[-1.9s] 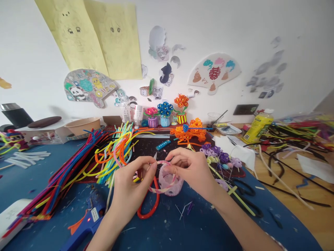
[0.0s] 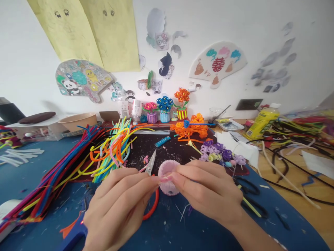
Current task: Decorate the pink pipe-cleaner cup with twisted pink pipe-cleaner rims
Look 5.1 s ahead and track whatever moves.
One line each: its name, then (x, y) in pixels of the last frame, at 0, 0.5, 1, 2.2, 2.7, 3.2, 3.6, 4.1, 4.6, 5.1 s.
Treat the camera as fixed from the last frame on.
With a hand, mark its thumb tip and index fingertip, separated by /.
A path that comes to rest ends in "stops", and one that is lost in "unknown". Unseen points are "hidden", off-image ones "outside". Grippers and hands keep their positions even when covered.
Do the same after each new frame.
left hand: (149, 184)/(158, 183) (150, 180)/(157, 179) (156, 167)/(156, 169) (159, 169)/(158, 172) (158, 168)/(158, 171) (157, 168)/(158, 169) (156, 168)/(158, 170) (157, 168)/(158, 172) (157, 168)/(158, 171) (154, 169)/(157, 170)
right hand: (177, 178)/(171, 187) (175, 173)/(169, 181) (165, 167)/(167, 172) (165, 169)/(169, 172) (164, 169)/(167, 170) (165, 169)/(168, 172) (164, 169)/(169, 173) (163, 170)/(168, 172) (163, 168)/(167, 171) (165, 168)/(166, 173)

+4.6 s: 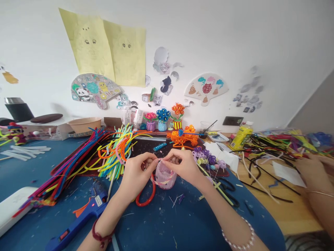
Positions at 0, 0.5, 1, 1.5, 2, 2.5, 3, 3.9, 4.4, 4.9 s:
twisted pink pipe-cleaner ring: (162, 172) (162, 169) (163, 168) (162, 168) (162, 168) (159, 165) (163, 168) (154, 161) (160, 169) (165, 175)
left hand: (158, 160)/(158, 165) (157, 161)/(158, 162) (157, 161)/(158, 163) (156, 159)/(157, 160) (158, 161)/(158, 161) (153, 158)/(153, 159) (158, 160)/(157, 161) (146, 154)/(146, 155) (155, 158)/(154, 158) (161, 161)/(161, 163)
right hand: (162, 162)/(165, 164) (165, 160)/(165, 164) (167, 160)/(164, 164) (162, 162)/(162, 156) (160, 163)/(162, 165) (160, 168)/(157, 159) (160, 163)/(161, 163) (161, 169)/(161, 147) (163, 160)/(158, 162) (161, 168)/(161, 170)

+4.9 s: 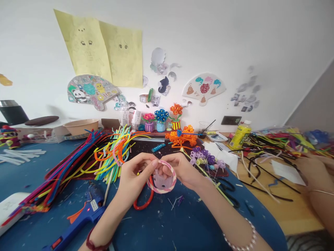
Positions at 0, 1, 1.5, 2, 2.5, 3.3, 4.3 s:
twisted pink pipe-cleaner ring: (162, 177) (156, 171) (161, 175) (157, 173) stops
left hand: (159, 162)/(158, 165) (153, 157)/(152, 159) (157, 161)/(157, 163) (153, 158)/(153, 160) (155, 158)/(153, 161) stops
right hand: (159, 170)/(158, 172) (168, 154)/(167, 156) (159, 170)/(160, 170) (180, 142)/(179, 143) (159, 164)/(159, 162) (164, 161)/(160, 167) (162, 162)/(161, 165)

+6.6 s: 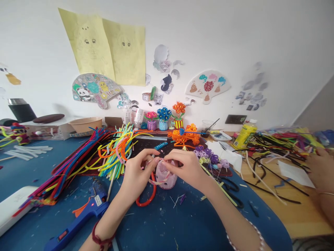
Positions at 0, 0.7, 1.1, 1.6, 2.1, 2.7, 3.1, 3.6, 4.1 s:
left hand: (159, 159)/(159, 159) (155, 161)/(155, 161) (154, 167)/(155, 167) (159, 168)/(159, 167) (158, 168)/(160, 169) (159, 170)/(162, 170) (161, 165)/(161, 168) (161, 164)/(161, 167) (162, 163)/(160, 166)
right hand: (164, 163)/(164, 166) (165, 164)/(165, 163) (169, 165)/(168, 167) (167, 165)/(164, 164) (166, 165)/(169, 170) (165, 165)/(169, 172) (166, 163)/(163, 162) (167, 162)/(165, 164) (169, 163)/(164, 165)

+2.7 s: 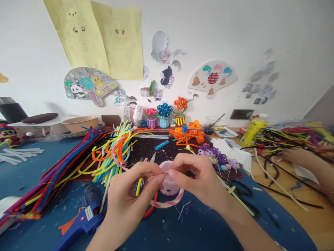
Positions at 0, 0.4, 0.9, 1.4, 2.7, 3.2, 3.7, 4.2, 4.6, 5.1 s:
twisted pink pipe-cleaner ring: (165, 190) (164, 187) (164, 186) (163, 186) (162, 165) (163, 165) (170, 171) (171, 171) (172, 170) (171, 166)
left hand: (160, 179)/(163, 179) (162, 174)/(162, 177) (162, 172)/(162, 176) (163, 170)/(161, 174) (156, 158)/(156, 163) (162, 155)/(160, 164) (169, 159)/(164, 165) (165, 161)/(166, 164) (170, 169)/(171, 163) (169, 172)/(170, 174)
right hand: (167, 173)/(172, 181) (168, 171)/(164, 170) (170, 169)/(167, 172) (172, 170)/(166, 173) (177, 149)/(166, 160) (175, 152)/(177, 165) (176, 167)/(187, 177) (173, 183)/(170, 154) (173, 182)/(169, 159) (175, 173)/(175, 175)

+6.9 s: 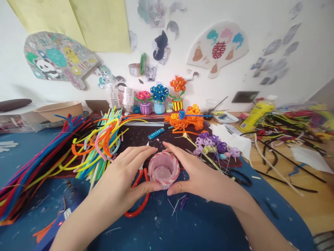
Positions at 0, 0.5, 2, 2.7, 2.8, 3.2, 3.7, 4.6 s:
twisted pink pipe-cleaner ring: (164, 168) (160, 165) (161, 168) (161, 168) (161, 168) (160, 161) (163, 169) (163, 152)
pink pipe-cleaner cup: (164, 172) (160, 170) (162, 172) (161, 172) (161, 171) (160, 162) (163, 167) (163, 168)
left hand: (161, 184)/(159, 155) (158, 177)/(155, 156) (159, 180)/(158, 157) (159, 185)/(155, 150) (158, 182)/(157, 149) (146, 168)/(149, 132) (134, 155)/(135, 141) (133, 149)/(138, 142)
right hand: (166, 194)/(164, 143) (159, 182)/(156, 150) (165, 183)/(160, 153) (165, 196)/(162, 152) (163, 194)/(161, 157) (162, 180)/(162, 148) (169, 192)/(159, 148) (172, 188)/(158, 148)

